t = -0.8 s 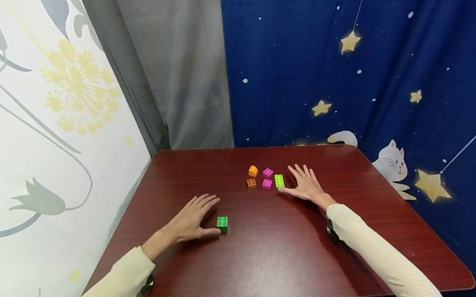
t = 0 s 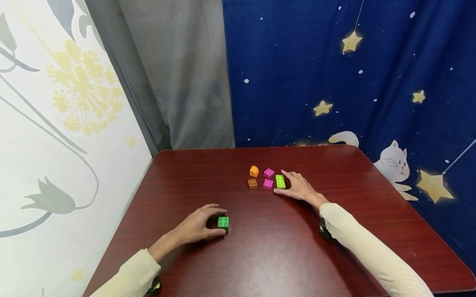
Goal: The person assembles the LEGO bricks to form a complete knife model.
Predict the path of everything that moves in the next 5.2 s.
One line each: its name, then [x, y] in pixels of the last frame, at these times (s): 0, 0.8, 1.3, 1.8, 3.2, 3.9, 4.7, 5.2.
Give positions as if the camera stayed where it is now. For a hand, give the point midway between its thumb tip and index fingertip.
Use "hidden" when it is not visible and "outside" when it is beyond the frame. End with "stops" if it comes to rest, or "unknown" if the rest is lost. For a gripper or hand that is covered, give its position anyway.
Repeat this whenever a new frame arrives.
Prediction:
dark green LEGO brick: [223, 224] [224, 220] [226, 212] [227, 210] [228, 209] [230, 213] stops
long lime green LEGO brick: [280, 181] [281, 181] [281, 183] [282, 186] [246, 196] [231, 204] stops
left hand: [221, 222] [222, 222] [224, 214] stops
right hand: [274, 181] [276, 181] [274, 184] [276, 188] [238, 199] [223, 206] stops

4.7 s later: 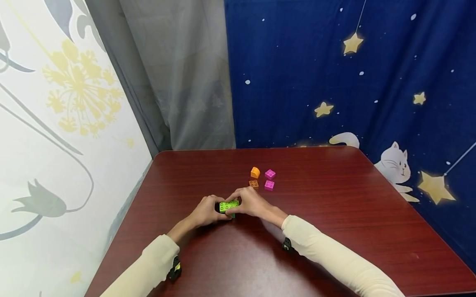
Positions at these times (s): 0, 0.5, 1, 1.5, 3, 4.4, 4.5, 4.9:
magenta square LEGO brick: [269, 185] [269, 185] [269, 185] hidden [270, 186] [255, 189] [253, 189] [245, 192]
right hand: [221, 208] [221, 209] [225, 206] [246, 190] [263, 186] [247, 190] [245, 190] [238, 194]

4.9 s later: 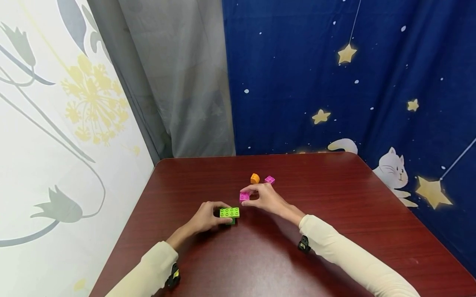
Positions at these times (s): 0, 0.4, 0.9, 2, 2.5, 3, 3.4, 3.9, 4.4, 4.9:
magenta square LEGO brick: [244, 197] [236, 201] [231, 207] stops
right hand: [237, 199] [229, 204] [224, 209] [223, 211] [223, 212] [229, 212] [243, 201] [248, 192] stops

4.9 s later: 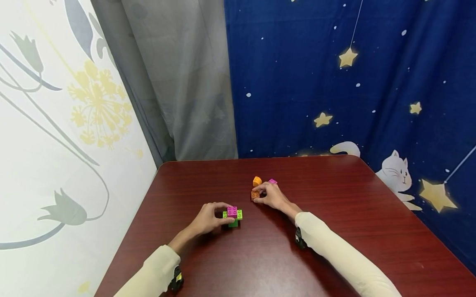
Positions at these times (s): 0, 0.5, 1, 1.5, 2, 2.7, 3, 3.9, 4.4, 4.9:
brown square LEGO brick: [255, 195] [251, 197] [242, 200] [234, 205] [232, 207] stops
right hand: [249, 197] [245, 198] [236, 202] [228, 207] [226, 209] [225, 211] [225, 212] [251, 197] [264, 184] [263, 181]

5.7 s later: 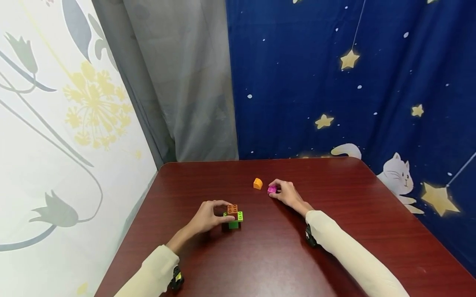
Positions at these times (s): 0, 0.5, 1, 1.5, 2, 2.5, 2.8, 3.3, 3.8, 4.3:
magenta square LEGO brick: [272, 190] [268, 198] [254, 199] [241, 201] [233, 207] stops
right hand: [265, 191] [261, 199] [247, 200] [234, 202] [227, 208] [225, 210] [225, 210] [228, 209] [245, 192] [251, 184]

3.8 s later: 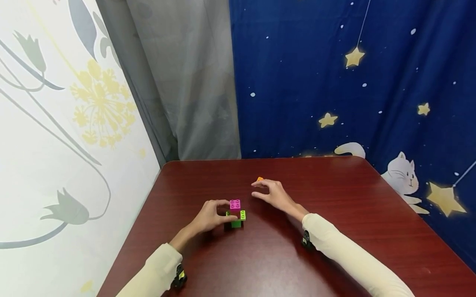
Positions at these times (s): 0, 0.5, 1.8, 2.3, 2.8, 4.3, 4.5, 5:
orange sloped LEGO brick: [260, 181] [260, 183] [256, 197] [246, 197] [238, 199] stops
right hand: [248, 191] [254, 183] [249, 197] [240, 197] [231, 199] [229, 203] stops

